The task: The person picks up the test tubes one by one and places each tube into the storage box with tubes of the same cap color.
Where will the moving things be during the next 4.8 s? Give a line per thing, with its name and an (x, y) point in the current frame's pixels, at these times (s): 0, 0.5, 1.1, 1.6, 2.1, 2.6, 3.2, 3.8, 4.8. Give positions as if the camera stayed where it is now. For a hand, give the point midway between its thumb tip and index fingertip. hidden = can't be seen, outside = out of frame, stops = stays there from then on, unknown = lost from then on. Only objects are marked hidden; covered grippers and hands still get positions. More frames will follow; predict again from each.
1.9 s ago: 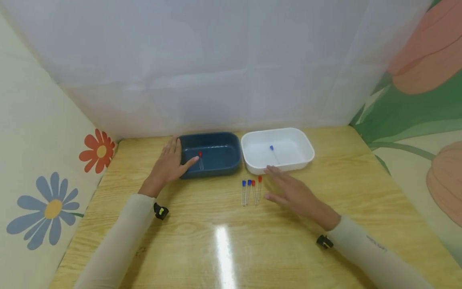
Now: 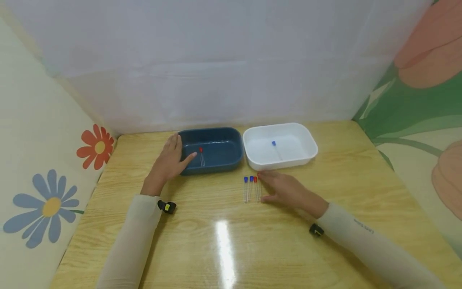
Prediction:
clear test tube with red cap: (260, 185) (259, 189) (260, 190) (262, 190) (262, 190) (263, 190) (260, 188) (249, 180) (237, 165)
right hand: (252, 188) (251, 191) (250, 191) (253, 188) (253, 187) (252, 188) (251, 188) (240, 179) (227, 164)

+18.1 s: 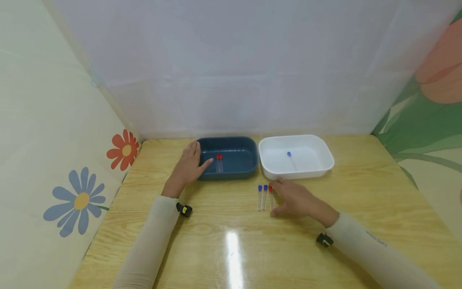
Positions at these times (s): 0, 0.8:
clear test tube with red cap: (272, 199) (261, 199)
right hand: (262, 200) (253, 198)

